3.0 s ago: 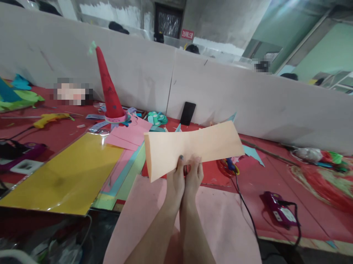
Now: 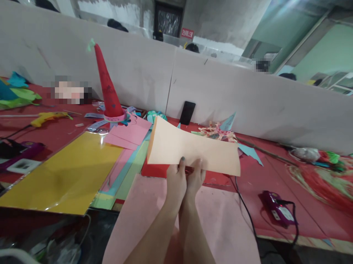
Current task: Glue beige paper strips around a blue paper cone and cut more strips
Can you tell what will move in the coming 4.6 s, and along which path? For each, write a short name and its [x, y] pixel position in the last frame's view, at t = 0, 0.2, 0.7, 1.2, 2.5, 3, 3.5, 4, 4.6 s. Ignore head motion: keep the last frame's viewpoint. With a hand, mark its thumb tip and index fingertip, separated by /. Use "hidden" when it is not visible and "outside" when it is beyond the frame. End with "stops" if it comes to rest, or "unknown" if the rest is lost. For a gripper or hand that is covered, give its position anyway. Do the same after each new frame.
beige paper sheet: [190, 149] [188, 148] [173, 146] [162, 148] [161, 146] [160, 146] [163, 147] [163, 146] [151, 147]
red and yellow scissors: [228, 164] [228, 164] [228, 164] [228, 164] [228, 164] [212, 154] [215, 156] [199, 130] [191, 158]
blue glue gun: [230, 162] [230, 162] [230, 162] [230, 162] hidden [240, 169] stops
left hand: [185, 157]/[190, 164] [181, 155]/[187, 166] [173, 153]/[179, 161] [173, 155]/[174, 154] [171, 153]/[173, 151] [173, 152]/[175, 151] [174, 152]/[176, 151] [174, 152]/[177, 151] [168, 152]/[176, 155]
right hand: [202, 158]/[194, 157] [204, 159]/[196, 158] [218, 161]/[214, 154] [203, 159]/[205, 152] unknown

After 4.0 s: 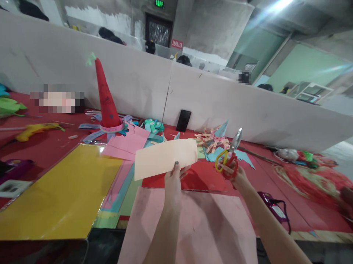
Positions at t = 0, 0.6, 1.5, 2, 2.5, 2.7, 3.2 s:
beige paper sheet: [167, 156] [157, 158] [180, 164] [174, 160] [158, 156] [152, 156] [168, 155]
red and yellow scissors: [230, 156] [201, 171] [227, 177] [220, 176] [208, 175] [196, 179] [224, 177]
left hand: [178, 162]/[180, 160] [174, 162]/[180, 164] [196, 171]/[194, 167] [186, 167]/[185, 165] [170, 163]/[171, 160] [167, 163]/[166, 161] [182, 166]/[182, 166]
right hand: [222, 164]/[223, 159] [188, 164]/[189, 172] [201, 169]/[205, 175] [194, 169]/[200, 173] [191, 169]/[188, 175] [182, 169]/[179, 178] [199, 168]/[200, 173]

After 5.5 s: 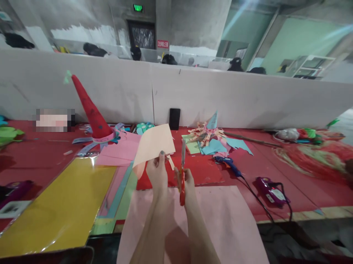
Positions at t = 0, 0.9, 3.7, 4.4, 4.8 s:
beige paper sheet: [154, 144] [155, 146] hidden [159, 170] [157, 165]
red and yellow scissors: [183, 173] [184, 181] stops
right hand: [176, 169]/[180, 175] [179, 187]/[178, 175] [173, 128]/[178, 126] [179, 132]/[177, 131] [177, 141]/[174, 140]

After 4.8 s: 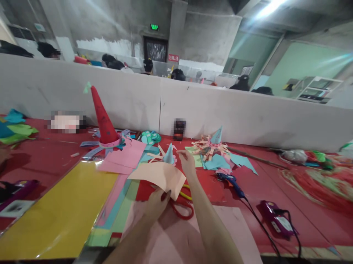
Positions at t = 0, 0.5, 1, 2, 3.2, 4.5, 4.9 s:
beige paper sheet: [159, 175] [159, 173] [157, 171] [151, 173] [145, 172] [169, 158] [172, 160]
red and yellow scissors: [181, 200] [181, 200] [178, 197] [177, 194] [184, 189] [198, 177] [189, 179]
left hand: [168, 191]/[168, 196] [168, 189]/[168, 190] [167, 185]/[167, 189] [167, 185]/[169, 188] [159, 181]/[161, 185] [180, 164]/[182, 164] [185, 166]/[185, 166]
right hand: [181, 153]/[177, 152] [195, 189]/[194, 189] [189, 190]/[187, 190] [186, 190]/[185, 190] [191, 202]/[190, 198] [189, 173]/[191, 180] [183, 176]/[185, 181]

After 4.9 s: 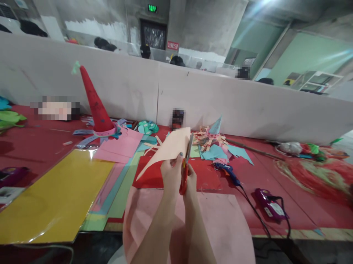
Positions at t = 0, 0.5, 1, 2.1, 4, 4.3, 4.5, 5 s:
beige paper sheet: [169, 147] [177, 139] [158, 138] [163, 141] [167, 141] [171, 142] [173, 143] [175, 143]
red and yellow scissors: [185, 166] [192, 166] [176, 171] [182, 176] [182, 175] [185, 175] [187, 175] [189, 175]
left hand: [182, 153]/[181, 154] [187, 145]/[184, 142] [166, 146]/[161, 142] [174, 146]/[169, 142] [177, 148]/[172, 143] [180, 149]/[176, 145] [184, 151]/[180, 147] [186, 152]/[182, 146]
right hand: [179, 163]/[181, 169] [185, 160]/[186, 167] [171, 169]/[170, 176] [175, 175]/[176, 180] [176, 172]/[175, 180] unknown

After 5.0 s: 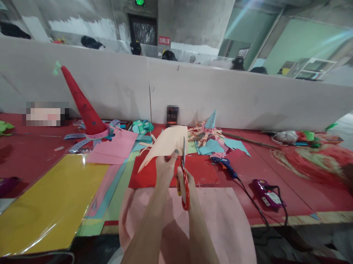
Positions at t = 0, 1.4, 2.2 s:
left hand: [179, 150]/[175, 144] [183, 152]/[180, 147] [183, 152]/[181, 149]

